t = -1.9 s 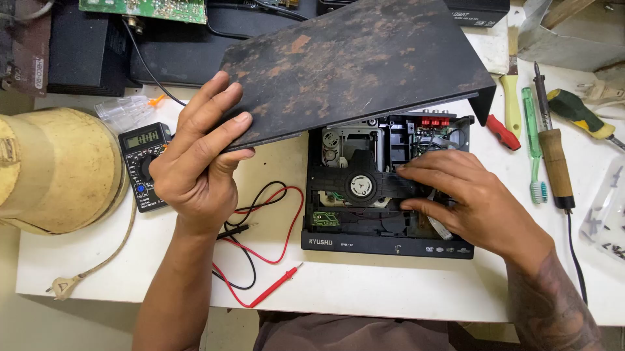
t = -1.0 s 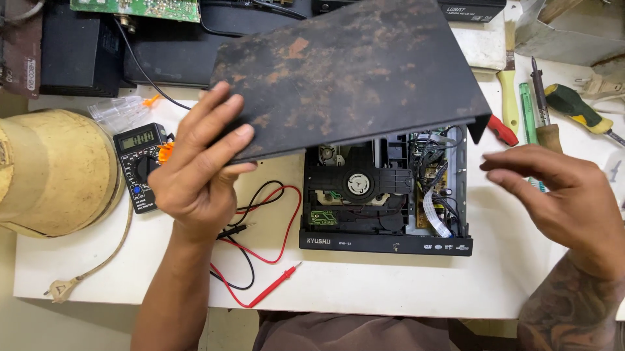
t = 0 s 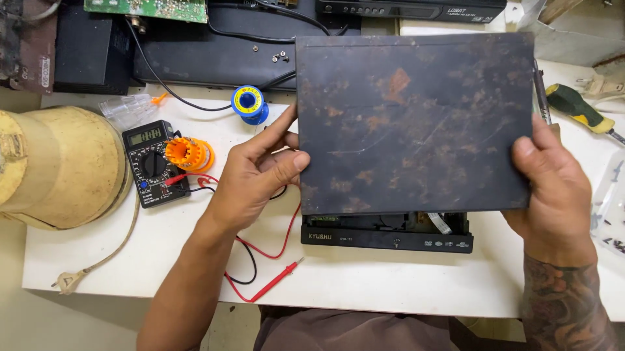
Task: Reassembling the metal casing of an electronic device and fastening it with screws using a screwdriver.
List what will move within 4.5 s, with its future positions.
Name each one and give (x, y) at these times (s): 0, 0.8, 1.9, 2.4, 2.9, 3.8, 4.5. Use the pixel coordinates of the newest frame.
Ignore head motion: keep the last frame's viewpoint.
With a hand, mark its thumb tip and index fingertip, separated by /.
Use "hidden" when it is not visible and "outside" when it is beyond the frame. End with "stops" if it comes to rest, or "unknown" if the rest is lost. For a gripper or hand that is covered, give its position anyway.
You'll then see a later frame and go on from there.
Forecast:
rusty black metal cover: (414, 125) (400, 153) (397, 162) stops
left hand: (304, 160)/(295, 107) (305, 177)/(297, 131) (307, 184)/(301, 144) (303, 182)/(297, 140) (304, 189)/(299, 142) (303, 188)/(298, 148) (302, 183)/(298, 148)
right hand: (519, 141)/(513, 102) (481, 178)/(478, 141) (473, 188)/(470, 163) (471, 185)/(467, 158) (474, 191)/(473, 164) (469, 192)/(464, 161) (467, 194)/(463, 160)

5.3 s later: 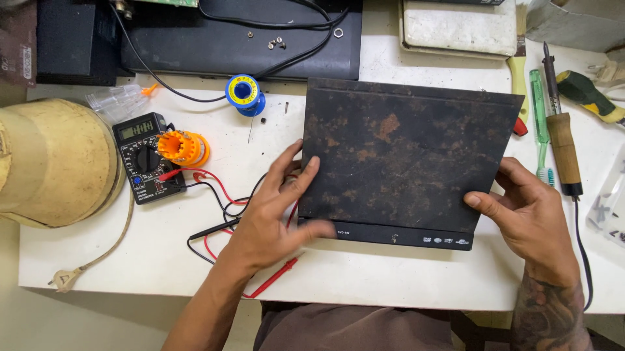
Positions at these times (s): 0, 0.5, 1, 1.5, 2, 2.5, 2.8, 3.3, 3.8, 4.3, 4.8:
rusty black metal cover: (403, 154) (398, 155) (397, 155) (393, 155) (393, 156) stops
left hand: (332, 231)/(318, 161) (339, 235)/(321, 168) (342, 239)/(320, 169) (340, 240)/(333, 182) (342, 241)/(337, 188) (343, 242)/(336, 197) (340, 241)/(333, 203) (341, 242)/(333, 203) (340, 243)/(332, 204) (343, 242)/(333, 205) (369, 189)/(368, 145)
right hand: (470, 197)/(474, 165) (467, 194)/(468, 158) (465, 193)/(466, 165) (452, 224)/(439, 198) (427, 248)/(430, 215) (425, 248)/(432, 220) (423, 250)/(433, 221) (435, 240)/(436, 211) (389, 131)/(413, 90) (392, 133)/(406, 89) (392, 132)/(404, 90)

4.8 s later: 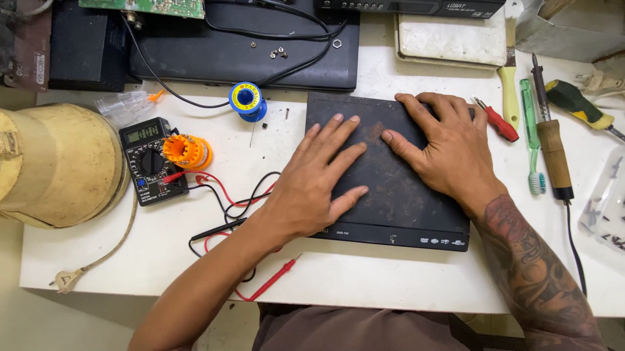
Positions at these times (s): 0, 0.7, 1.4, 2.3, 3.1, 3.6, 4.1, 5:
left hand: (365, 189)/(364, 147) (336, 160)/(316, 114) (326, 131)/(313, 103) (324, 129)/(302, 95) (322, 127)/(305, 91) (325, 139)/(299, 98) (322, 142)/(296, 104) (322, 138)/(296, 97)
right hand: (388, 135)/(399, 96) (387, 136)/(403, 96) (391, 144)/(404, 98) (434, 115)/(444, 102) (449, 107)/(452, 95) (446, 114)/(453, 104) (445, 115)/(454, 101) (444, 114)/(454, 107)

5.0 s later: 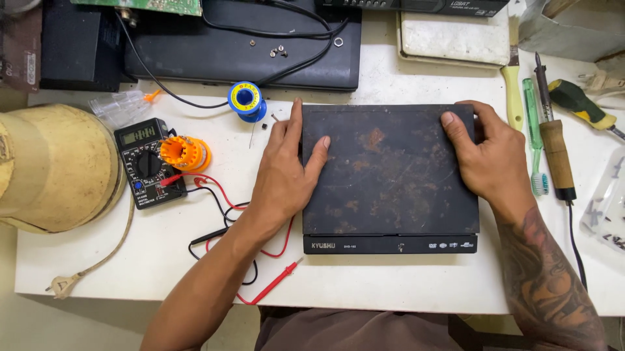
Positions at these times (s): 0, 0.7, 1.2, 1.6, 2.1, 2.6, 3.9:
rusty black metal cover: (390, 170) (393, 174) (404, 176) (409, 193) (414, 191) (428, 196) (418, 186)
Kyushu DVD player chassis: (390, 245) (391, 249) (416, 249) (430, 262) (420, 130) (435, 151) (427, 130)
left hand: (324, 141)/(297, 99) (330, 158)/(297, 113) (344, 180)/(338, 142) (359, 215)/(347, 154) (330, 220)/(298, 142) (326, 221)/(285, 144) (344, 202)/(309, 134)
right hand: (447, 117)/(457, 109) (463, 121)/(461, 105) (469, 106)/(460, 87) (461, 106)/(443, 96) (514, 145)/(537, 82) (528, 180)/(572, 111) (515, 161)/(571, 99)

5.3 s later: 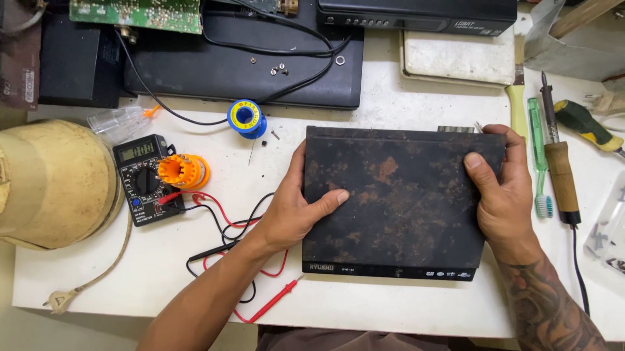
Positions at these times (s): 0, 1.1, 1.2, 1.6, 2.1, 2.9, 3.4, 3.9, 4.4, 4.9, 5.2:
rusty black metal cover: (395, 200) (392, 206) (390, 208) (390, 218) (390, 242) (453, 115) (422, 100) (396, 109) (387, 111) (388, 119) (406, 147)
Kyushu DVD player chassis: (389, 272) (383, 271) (382, 271) (361, 283) (309, 287) (405, 31) (401, 11) (388, 30) (386, 31) (385, 38) (401, 63)
left hand: (344, 191)/(325, 138) (331, 190)/(324, 152) (328, 177)/(327, 148) (333, 178)/(332, 157) (384, 192)/(374, 151) (330, 169)/(297, 110) (355, 146)/(337, 111) (324, 146)/(324, 113) (318, 139)/(319, 113) (321, 145)/(316, 121) (342, 175)/(331, 149)
right hand: (472, 156)/(486, 132) (469, 166)/(489, 140) (468, 167)/(487, 139) (468, 183)/(465, 154) (446, 200)/(406, 152) (521, 123)/(510, 103) (473, 125)/(455, 120) (531, 154)/(471, 120) (473, 149)/(461, 137) (467, 156)/(471, 137) (503, 83)/(538, 37)

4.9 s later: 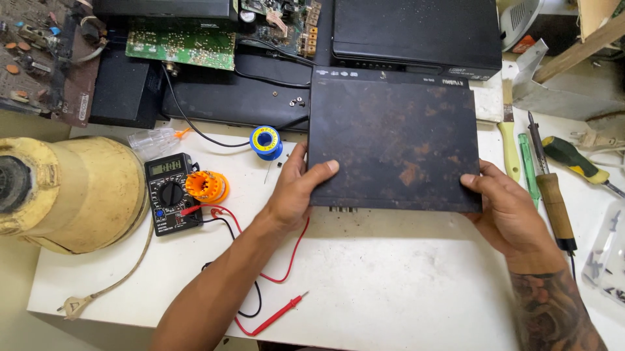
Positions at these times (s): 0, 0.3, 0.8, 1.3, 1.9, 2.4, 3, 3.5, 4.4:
rusty black metal cover: (394, 144) (410, 168) (410, 184) (404, 187) (402, 164) (387, 139) (384, 204) (402, 233) (405, 234)
Kyushu DVD player chassis: (391, 77) (404, 97) (430, 114) (424, 112) (355, 86) (369, 69) (334, 136) (336, 197) (331, 243)
small screw: hidden hidden hidden hidden (366, 110) (499, 192) hidden hidden (474, 155)
left hand: (334, 164)/(329, 144) (352, 191)/(343, 168) (363, 199)/(349, 174) (363, 197)/(350, 172) (341, 183)/(334, 163) (318, 169)/(316, 152) (346, 263)/(326, 230) (392, 303)/(380, 285) (360, 190)/(376, 154)
right hand: (465, 179)/(468, 163) (491, 116)/(516, 80) (292, 105)/(293, 102) (291, 101)/(293, 102) (371, 110)/(372, 99) (503, 187)/(518, 180) (516, 194)/(510, 195) (504, 170)/(499, 167) (477, 160)/(475, 159)

